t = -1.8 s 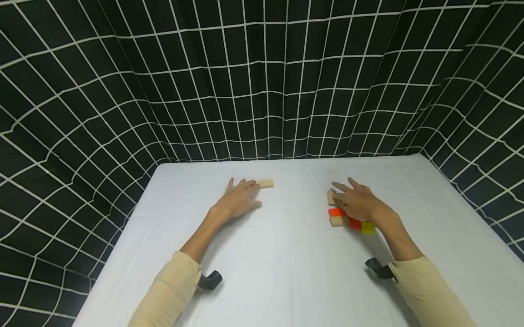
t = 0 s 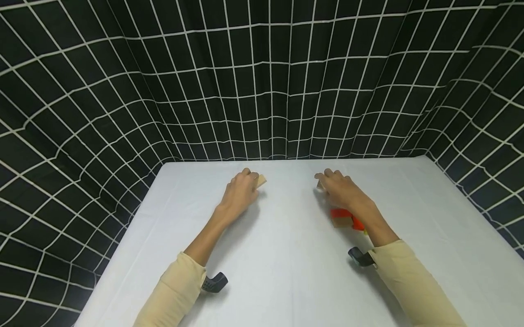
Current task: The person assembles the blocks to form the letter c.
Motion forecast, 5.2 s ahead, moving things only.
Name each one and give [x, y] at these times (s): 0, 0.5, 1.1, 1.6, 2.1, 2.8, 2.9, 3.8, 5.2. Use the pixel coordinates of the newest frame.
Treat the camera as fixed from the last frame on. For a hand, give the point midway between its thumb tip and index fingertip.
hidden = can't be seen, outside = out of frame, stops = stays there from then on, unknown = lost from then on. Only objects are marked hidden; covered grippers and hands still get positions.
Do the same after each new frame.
plain wooden block: [260, 182] [261, 190] [269, 203] [270, 205] stops
plain wooden block: [320, 185] [311, 182] [282, 191] [275, 194] [275, 195] [275, 194] [275, 194] [275, 194] [280, 194]
left hand: [259, 184] [261, 194] [271, 210] [275, 209] [275, 208] [276, 208] [276, 208] [276, 208] [280, 200]
right hand: [327, 185] [320, 185] [291, 191] [279, 193] [282, 196] [282, 196] [281, 195] [281, 195] [334, 183]

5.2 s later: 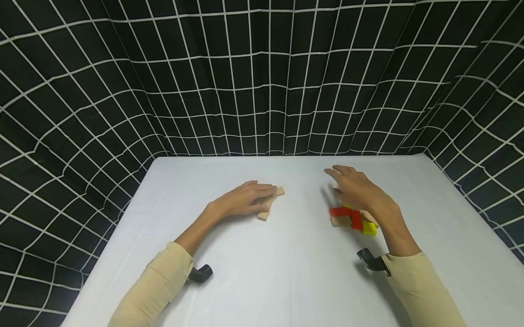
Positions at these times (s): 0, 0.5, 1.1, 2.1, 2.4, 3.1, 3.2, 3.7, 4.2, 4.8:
yellow block: [347, 205] [347, 205] [347, 198] [349, 194] [349, 190] [338, 190] [336, 190] [316, 182] [304, 188] [290, 208]
left hand: [278, 199] [275, 204] [274, 204] [273, 207] stops
right hand: [334, 182] [344, 186] [347, 204] [348, 202] [346, 198] [337, 199] [335, 198] [322, 193] [311, 199] [298, 217]

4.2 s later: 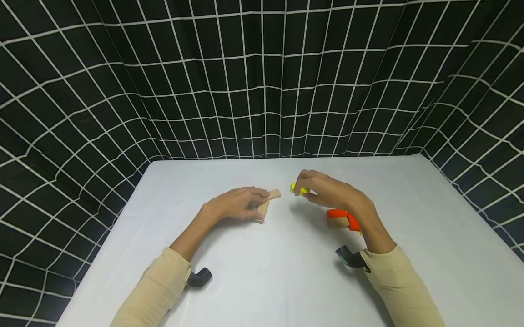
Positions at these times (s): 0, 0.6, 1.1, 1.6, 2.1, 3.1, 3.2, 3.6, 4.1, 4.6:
yellow block: [299, 189] [286, 210] [268, 231] [264, 233] stops
right hand: [306, 200] [294, 218] [281, 235] [281, 240] [275, 241] [275, 240] [276, 239] [281, 230] [304, 206] [330, 206]

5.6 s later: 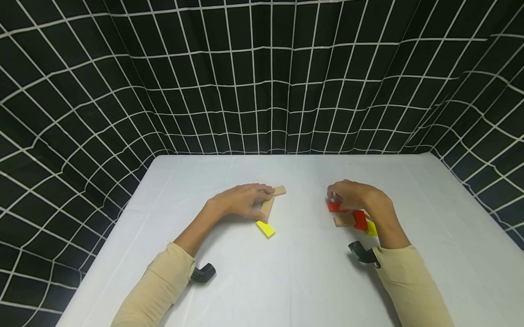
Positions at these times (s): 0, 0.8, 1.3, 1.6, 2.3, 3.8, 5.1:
red block: [334, 206] [333, 200] [326, 181] [316, 177] [299, 191] [291, 188] [294, 188]
right hand: [340, 209] [339, 205] [330, 185] [319, 181] [305, 193] [302, 195] [327, 203]

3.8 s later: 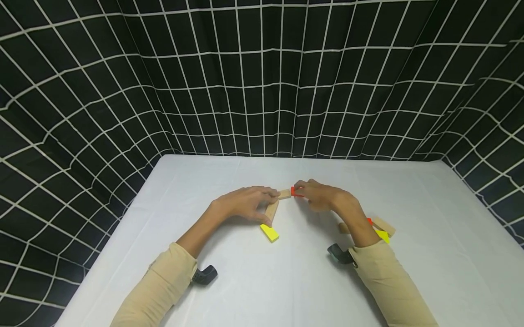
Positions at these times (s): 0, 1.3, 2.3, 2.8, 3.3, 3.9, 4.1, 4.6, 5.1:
plain wooden block: [344, 228] [344, 228] [341, 211] [340, 211] [334, 211] [322, 217] [313, 222] [299, 233] [288, 243]
right hand: [308, 199] [334, 208] [349, 217] [351, 216] [347, 213] [333, 218] [326, 223] [311, 233] [301, 242]

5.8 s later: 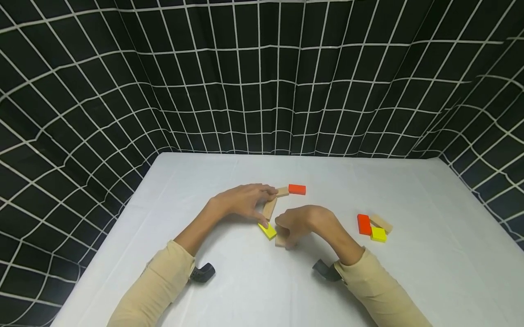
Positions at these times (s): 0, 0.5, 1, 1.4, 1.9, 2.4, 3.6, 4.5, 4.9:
plain wooden block: [381, 223] [381, 223] [381, 223] [381, 223] [381, 223] [381, 223] [377, 213] [367, 201] [349, 192]
right hand: [294, 243] [292, 243] [293, 241] [300, 234] [329, 214] [371, 209] [384, 214] [375, 203] [355, 193]

